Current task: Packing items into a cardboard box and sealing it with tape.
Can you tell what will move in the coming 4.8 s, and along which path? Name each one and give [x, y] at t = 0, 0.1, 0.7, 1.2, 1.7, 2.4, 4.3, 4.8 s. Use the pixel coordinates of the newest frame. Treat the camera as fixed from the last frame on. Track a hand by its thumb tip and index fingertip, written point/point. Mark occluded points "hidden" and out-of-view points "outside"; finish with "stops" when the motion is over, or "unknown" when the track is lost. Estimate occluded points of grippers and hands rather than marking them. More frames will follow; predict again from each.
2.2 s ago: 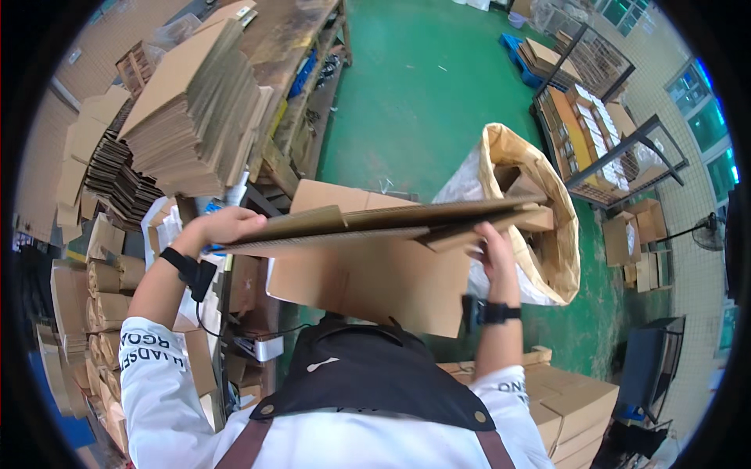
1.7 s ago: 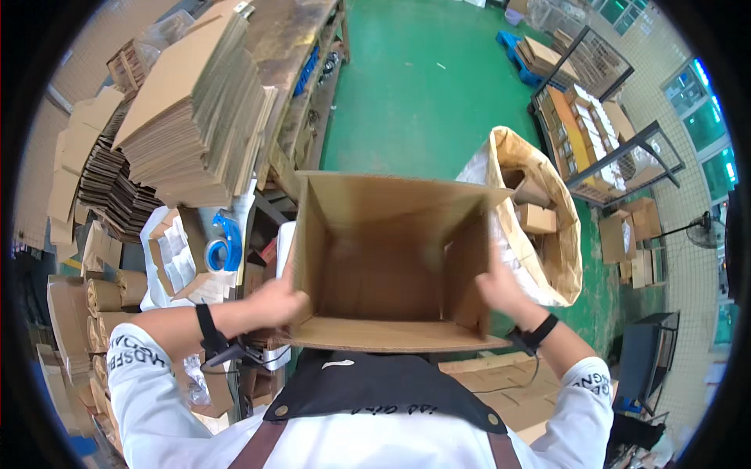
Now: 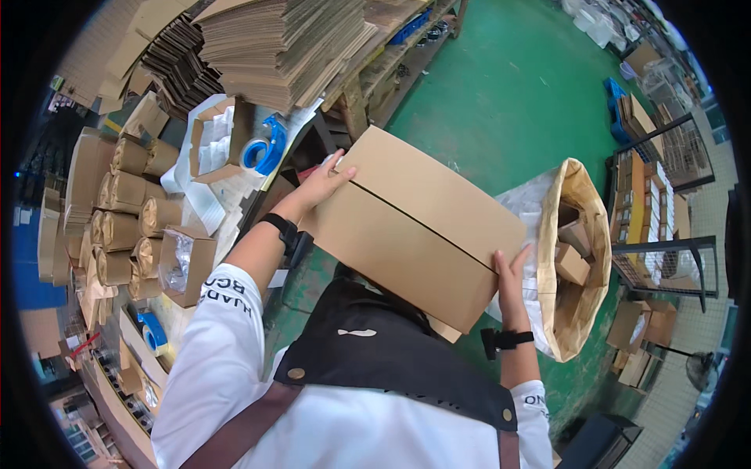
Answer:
large cardboard box: [411, 229] [410, 230] [389, 204] [387, 216] [392, 212] [392, 212] [404, 227] [420, 221]
blue tape dispenser: [265, 148] [265, 148] [265, 148] [366, 137] [419, 231] [338, 177] [496, 270] [478, 311]
left hand: [357, 172]/[347, 155] [356, 169]/[355, 156] [345, 175]/[361, 165] [365, 188]/[359, 167] [393, 198]/[394, 200] [325, 163]/[326, 168] [361, 151]/[382, 148] [381, 167]/[406, 161]
right hand: [502, 254]/[533, 238] [496, 247]/[516, 235] [271, 164]/[298, 164] [405, 187]/[418, 130] [444, 268]/[445, 228] [357, 216]/[359, 172] [478, 257]/[473, 266] [462, 291]/[459, 302]

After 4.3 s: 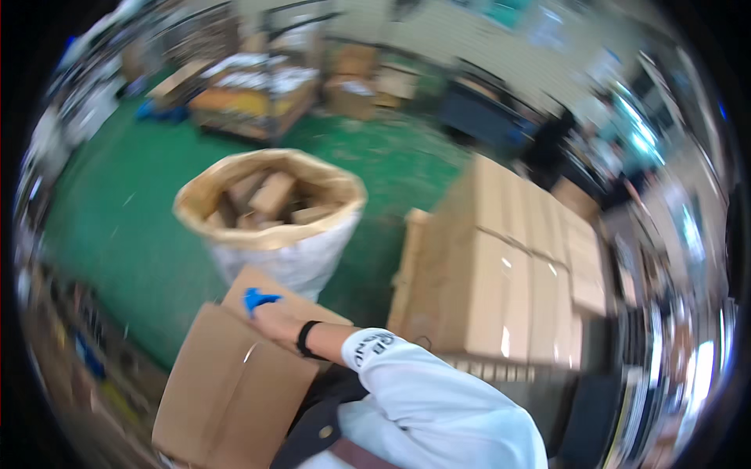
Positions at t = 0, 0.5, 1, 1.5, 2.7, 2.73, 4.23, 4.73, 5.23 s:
large cardboard box: [235, 393] [232, 368] [213, 418] [213, 418] [205, 395] [224, 398] [241, 362] [237, 363] [215, 406]
blue tape dispenser: [258, 301] [295, 318] [187, 395] outside outside stops
flat cardboard sheet: hidden hidden hidden hidden [70, 364] [105, 372] [250, 363] stops
left hand: [179, 434]/[174, 411] [191, 409]/[182, 384] [223, 445]/[221, 426] outside [207, 438]/[194, 440] [211, 437]/[195, 438] unknown
right hand: [251, 317]/[261, 319] [283, 334]/[297, 331] [226, 408]/[218, 393] outside [93, 309]/[98, 296] [136, 301]/[139, 290] [251, 354]/[249, 344] [252, 361]/[248, 346] [191, 433]/[177, 414]

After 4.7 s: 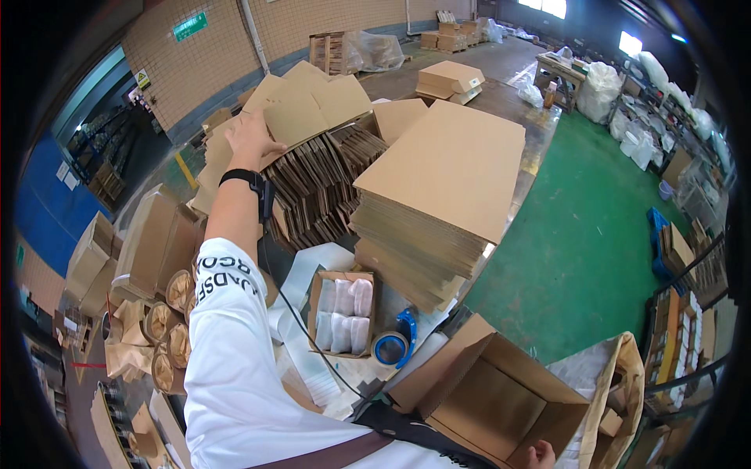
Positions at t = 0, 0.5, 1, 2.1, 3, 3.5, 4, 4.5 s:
cardboard divider insert: [299, 111] [295, 88] [588, 378] [500, 412] [485, 415] [481, 411] [484, 411] [493, 414]
left hand: [283, 151]/[261, 115] [282, 130]/[270, 113] [501, 416]/[506, 398] [470, 398]/[475, 379] [452, 417]/[455, 391] [448, 427]/[445, 397] [453, 426]/[448, 404] [468, 416]/[470, 386]
right hand: [531, 449]/[538, 443] [526, 422]/[537, 404] [543, 403]/[575, 400] [501, 422]/[506, 431] [500, 422]/[503, 422] [497, 421]/[502, 421] [497, 420]/[502, 420] [496, 426]/[502, 427]

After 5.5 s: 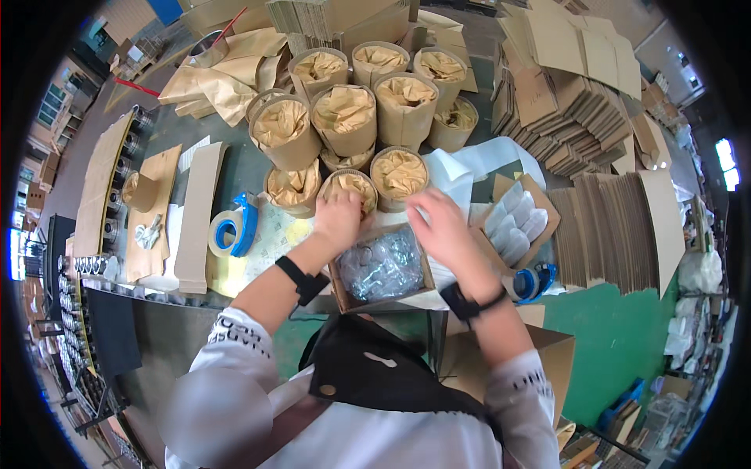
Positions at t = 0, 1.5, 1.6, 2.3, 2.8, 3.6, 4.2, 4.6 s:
paper-wrapped cardboard cylinder: [399, 177] [523, 344] [520, 342] stops
paper-wrapped cardboard cylinder: [350, 195] [502, 256] [523, 279] [488, 346] stops
paper-wrapped cardboard cylinder: [405, 109] [405, 109] [405, 109] [405, 109] [405, 109] [453, 152] [529, 386] [516, 370]
paper-wrapped cardboard cylinder: [345, 118] hidden hidden hidden [367, 136] [333, 122] [493, 200] [543, 371]
left hand: [361, 221]/[346, 203] [508, 267]/[507, 230] [528, 289]/[533, 254] [473, 358]/[481, 354] [389, 134]/[374, 107] [353, 138]/[347, 142] [506, 215]/[502, 162] [524, 390]/[539, 385]
right hand: [410, 219]/[411, 213] [506, 343]/[509, 347] [505, 344]/[509, 347] [472, 378]/[473, 366] [582, 389]/[570, 370] [467, 174]/[463, 166] [511, 388]/[519, 392] [545, 396]/[541, 392]

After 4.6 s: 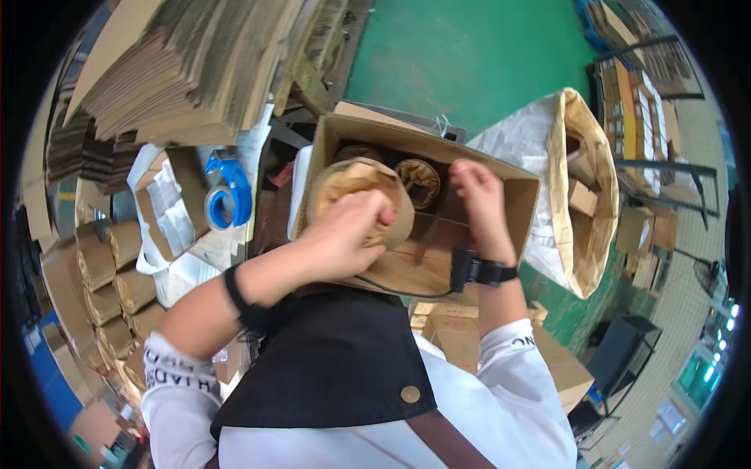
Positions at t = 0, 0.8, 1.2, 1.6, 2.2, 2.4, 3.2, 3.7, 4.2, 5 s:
large cardboard box: [422, 209] [422, 209] [422, 209] [422, 209] [422, 209] [422, 209] [410, 215] [403, 206] [411, 200] [406, 207]
paper-wrapped cardboard cylinder: [360, 202] [393, 232] stops
paper-wrapped cardboard cylinder: hidden hidden [93, 337] [116, 305] [125, 318] [275, 279] [455, 191] stops
paper-wrapped cardboard cylinder: [141, 365] [141, 365] [141, 365] [140, 364] [153, 365] [150, 382] [433, 228] [453, 240] stops
white wrapped packet: hidden hidden hidden hidden hidden hidden hidden hidden [173, 233] [188, 225]
left hand: [377, 245]/[381, 219] [355, 316]/[368, 304] [254, 341]/[256, 317] [135, 382]/[134, 380] [144, 369]/[143, 369] [135, 385]/[139, 382] [441, 260]/[433, 244] [397, 220]/[400, 198] [327, 185]/[322, 187] [182, 216]/[179, 215]
right hand: [459, 166]/[455, 165] [518, 195]/[504, 179] [111, 194]/[103, 203] [139, 302]/[135, 296] [138, 307]/[147, 298] [321, 277]/[320, 262] [525, 201]/[525, 188] [492, 239]/[508, 231] [507, 229]/[509, 231] [186, 201]/[191, 195]

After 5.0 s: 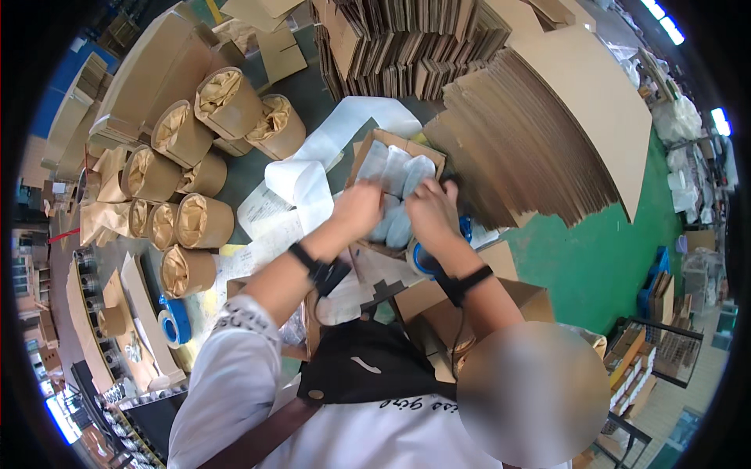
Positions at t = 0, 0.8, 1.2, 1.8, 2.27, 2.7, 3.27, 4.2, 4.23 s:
white wrapped packet: [399, 225] [397, 231] [516, 363] [505, 316] stops
white wrapped packet: [381, 220] [395, 194] [421, 269] [493, 345] [496, 338] hidden hidden hidden hidden
white wrapped packet: [419, 176] [419, 176] [419, 176] [419, 176] [419, 176] [419, 176] [413, 202] [464, 264] [491, 286]
white wrapped packet: [395, 170] [395, 170] [395, 170] [393, 171] [390, 172] [388, 173] [391, 173] [395, 173] [388, 185]
left hand: [379, 203]/[375, 196] [393, 214]/[390, 183] [406, 258]/[430, 270] [505, 338]/[492, 347] [500, 377]/[491, 373] [388, 163]/[386, 154] [406, 168]/[398, 155] [406, 149]/[406, 131] [398, 152]/[401, 141]
right hand: [409, 209]/[413, 207] [409, 250]/[405, 224] [531, 379]/[512, 337] [508, 330]/[498, 321] [491, 340]/[498, 338] [452, 265]/[450, 258] [418, 185]/[421, 180] [473, 286]/[483, 246] [500, 306]/[505, 262]

